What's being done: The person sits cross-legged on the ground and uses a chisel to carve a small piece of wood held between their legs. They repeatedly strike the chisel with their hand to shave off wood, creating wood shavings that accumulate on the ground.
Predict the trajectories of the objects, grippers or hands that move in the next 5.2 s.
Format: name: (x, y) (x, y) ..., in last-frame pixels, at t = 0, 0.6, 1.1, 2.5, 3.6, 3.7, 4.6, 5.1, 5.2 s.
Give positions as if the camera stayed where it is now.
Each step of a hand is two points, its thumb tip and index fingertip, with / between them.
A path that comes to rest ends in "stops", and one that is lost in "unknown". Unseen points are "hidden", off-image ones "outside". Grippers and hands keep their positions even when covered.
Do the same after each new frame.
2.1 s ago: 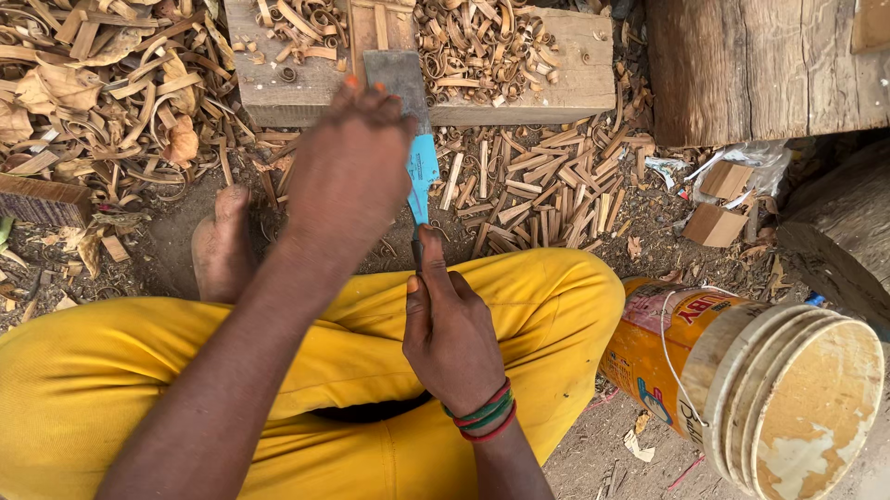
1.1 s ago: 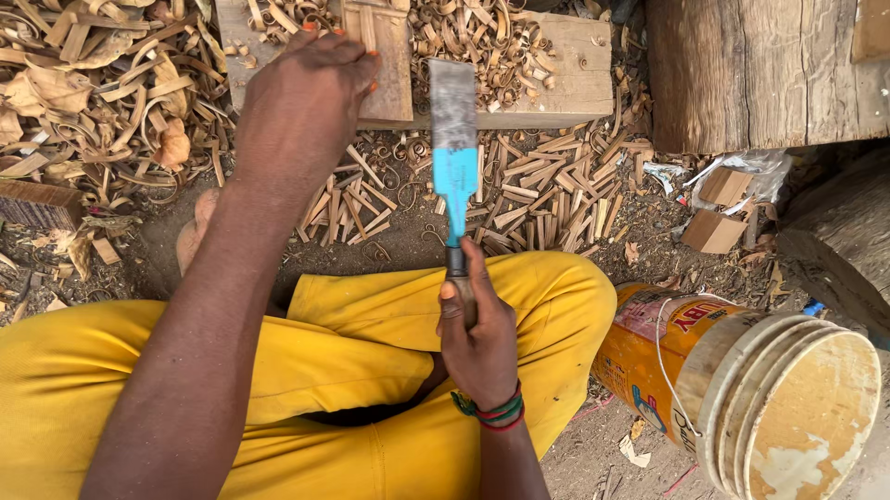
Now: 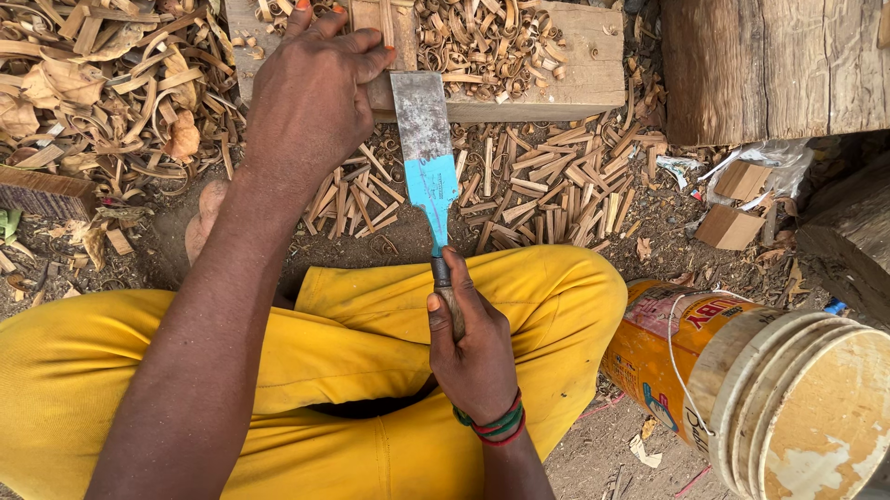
thin pale wooden stick: (387, 25) (384, 23) (385, 29) (386, 32) (386, 34) (385, 33) (386, 34) (386, 36) (388, 47)
left hand: (353, 80)/(388, 58) (350, 79)/(385, 55) (394, 165)/(397, 144) (385, 85)/(391, 71) (359, 87)/(387, 52) (358, 83)/(386, 50) (358, 87)/(381, 55) (359, 88)/(386, 51) (383, 136)/(407, 102)
right hand: (432, 300)/(448, 250) (420, 297)/(435, 244) (419, 292)/(432, 242) (434, 303)/(457, 250) (422, 305)/(441, 252) (422, 306)/(440, 252) (416, 306)/(433, 252) (419, 297)/(431, 249) (419, 295)/(431, 244)

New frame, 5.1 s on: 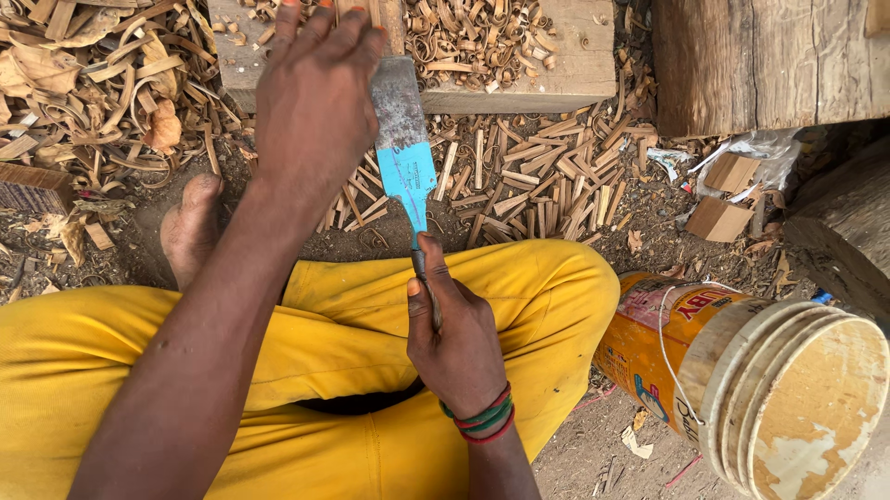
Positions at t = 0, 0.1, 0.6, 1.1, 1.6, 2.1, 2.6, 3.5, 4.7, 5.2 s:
wide chisel with blue neck and wooden handle: (409, 176) (418, 176) (406, 105) (461, 175) (419, 186) (412, 182) (406, 181) (408, 148) (431, 184) (426, 183)
left hand: (349, 72)/(376, 33) (374, 122)/(398, 86) (382, 95)/(385, 57) (321, 62)/(346, 20) (355, 88)/(374, 49) (348, 78)/(374, 51) (353, 88)/(377, 49) (393, 139)/(391, 91) (360, 74)/(377, 54) (371, 72)/(381, 54)
right hand: (413, 286)/(425, 237) (413, 284)/(425, 232) (382, 226)/(398, 174) (438, 297)/(470, 232) (422, 300)/(439, 248) (420, 296)/(433, 243) (415, 298)/(428, 241) (393, 269)/(412, 207) (426, 290)/(445, 241) (424, 295)/(442, 241)

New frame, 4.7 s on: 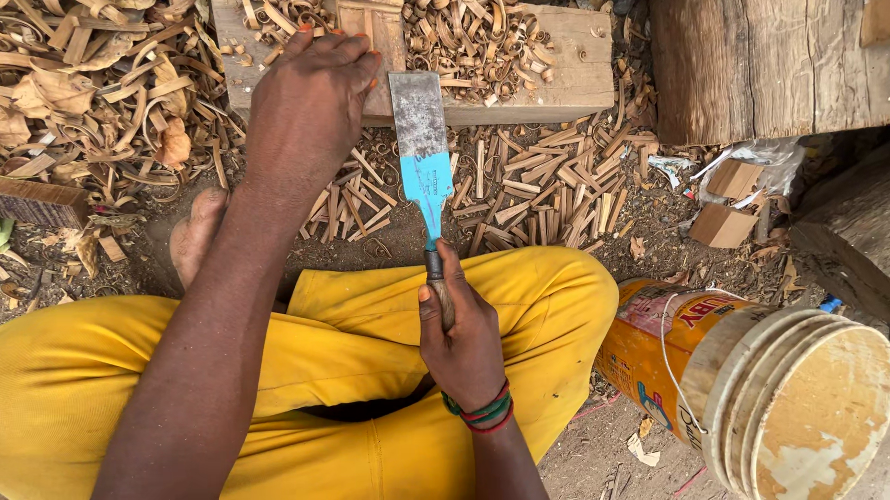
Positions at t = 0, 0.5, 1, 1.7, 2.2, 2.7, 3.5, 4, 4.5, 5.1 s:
wide chisel with blue neck and wooden handle: (427, 185) (423, 184) (423, 191) (413, 185) (425, 184) (414, 117) (433, 194) (418, 184) (408, 129) (429, 198)
left hand: (358, 80)/(375, 61) (369, 78)/(379, 61) (345, 85)/(375, 60) (345, 97)/(369, 55) (394, 164)/(403, 134) (393, 122)/(391, 72) (342, 98)/(359, 43) (392, 158)/(389, 135) (378, 112)/(385, 70) (366, 95)/(378, 69)
right hand: (423, 289)/(441, 241) (421, 295)/(439, 241) (422, 298)/(439, 248) (420, 289)/(431, 247) (425, 284)/(433, 243) (395, 235)/(410, 191) (433, 298)/(445, 255) (401, 296)/(415, 239) (388, 244)/(401, 184) (426, 298)/(443, 253)

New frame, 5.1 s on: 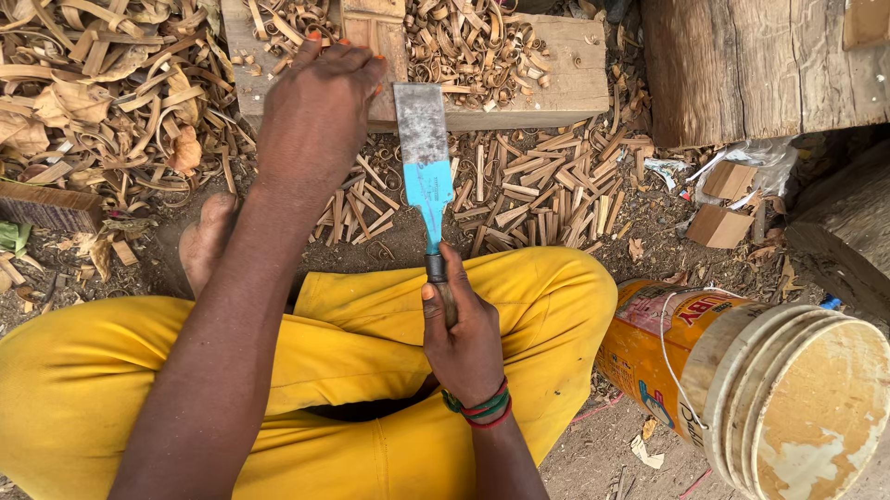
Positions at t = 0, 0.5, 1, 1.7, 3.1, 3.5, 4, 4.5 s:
wide chisel with blue neck and wooden handle: (428, 192) (425, 189) (412, 188) (400, 187) (408, 142) (421, 188) (411, 185) (419, 177)
left hand: (367, 94)/(378, 70) (367, 87)/(379, 64) (361, 103)/(379, 60) (355, 108)/(372, 54) (377, 121)/(388, 75) (349, 94)/(370, 56) (344, 94)/(365, 55) (395, 160)/(398, 127)
right hand: (427, 288)/(443, 245) (421, 294)/(441, 245) (415, 293)/(431, 243) (406, 294)/(420, 244) (409, 249)/(424, 202) (430, 287)/(443, 246) (422, 288)/(432, 247) (413, 280)/(424, 228)

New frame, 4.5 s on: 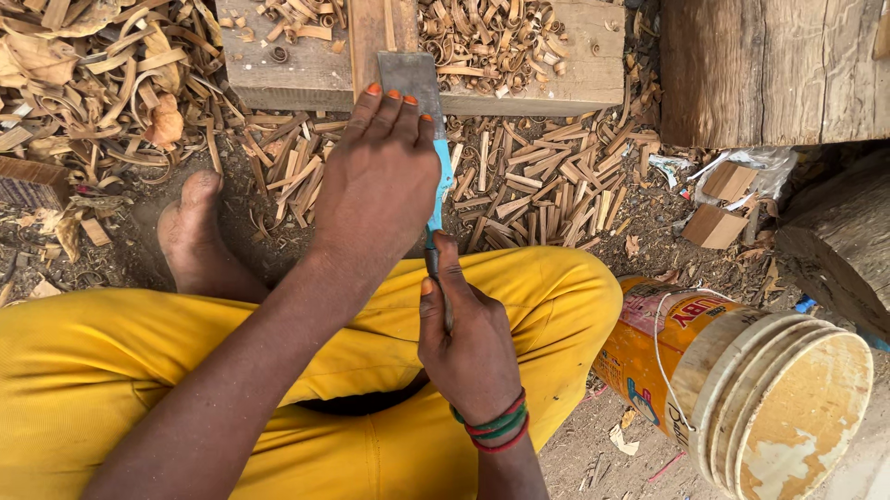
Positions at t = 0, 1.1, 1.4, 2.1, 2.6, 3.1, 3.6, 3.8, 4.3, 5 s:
wide chisel with blue neck and wooden handle: (437, 175) (443, 193) (435, 184) (417, 120) (483, 188) (470, 181) (476, 183) (483, 188) (650, 216) (683, 219)
thin pale wooden stick: (389, 25) (394, 32) (393, 26) hidden hidden (397, 42) (391, 103) (370, 149) hidden hidden
left hand: (411, 154)/(416, 118) (362, 87)/(378, 32) (390, 133)/(404, 105) (382, 88)/(390, 43) (389, 71)/(407, 60) (397, 45)/outside (392, 104)/(392, 57) (369, 178)/(369, 146) (358, 187)/(358, 176) (524, 369)/(546, 351)
right hand: (427, 285)/(441, 231) (447, 302)/(460, 257) (437, 292)/(446, 245) (394, 234)/(406, 175) (462, 286)/(478, 239) (455, 275)/(470, 231) (460, 275)/(476, 229) (465, 277)/(480, 230) (598, 309)/(624, 262) (632, 312)/(656, 256)

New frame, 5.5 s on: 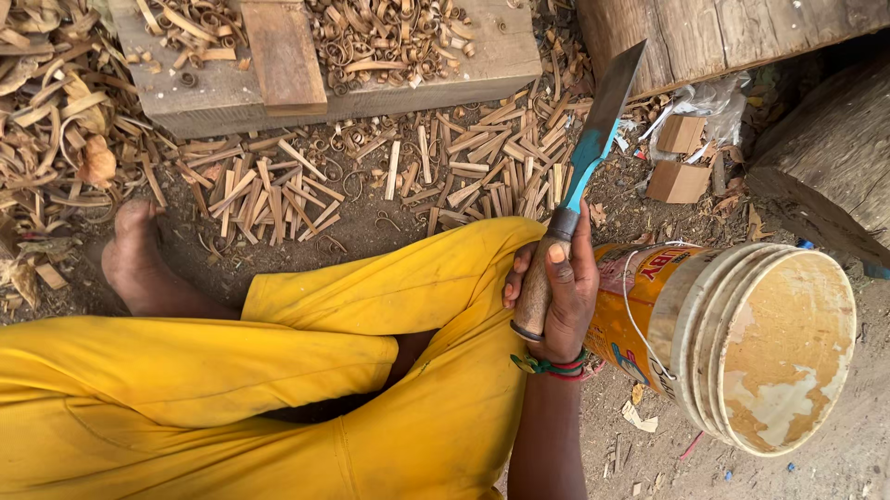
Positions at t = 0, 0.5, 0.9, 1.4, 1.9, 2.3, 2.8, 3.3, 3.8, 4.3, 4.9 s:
wide chisel with blue neck and wooden handle: (585, 158) (583, 151) (613, 147) (598, 141) (600, 139) (593, 141) (598, 139) (586, 151) (580, 150) (578, 148) (573, 148)
short brown wooden stick: hidden hidden hidden hidden hidden hidden (462, 129) (234, 76) (258, 52) (277, 42) (283, 32)
left hand: (440, 442)/(458, 423) (419, 299)/(422, 288) (439, 181)/(416, 210) (490, 142)/(503, 127) (475, 148)/(487, 135) (488, 162)/(497, 156) (439, 130)/(447, 118) (184, 27)/(200, 8) (254, 41)/outside (291, 85)/(281, 38) (299, 106)/(302, 57)
right hand: (556, 250)/(579, 196) (552, 249)/(574, 194) (600, 261)/(596, 197) (593, 252)/(581, 200) (595, 247)/(585, 199) (591, 249)/(580, 196) (593, 248)/(588, 190) (577, 255)/(585, 193) (575, 254)/(581, 195) (563, 251)/(580, 191) (550, 255)/(572, 193)

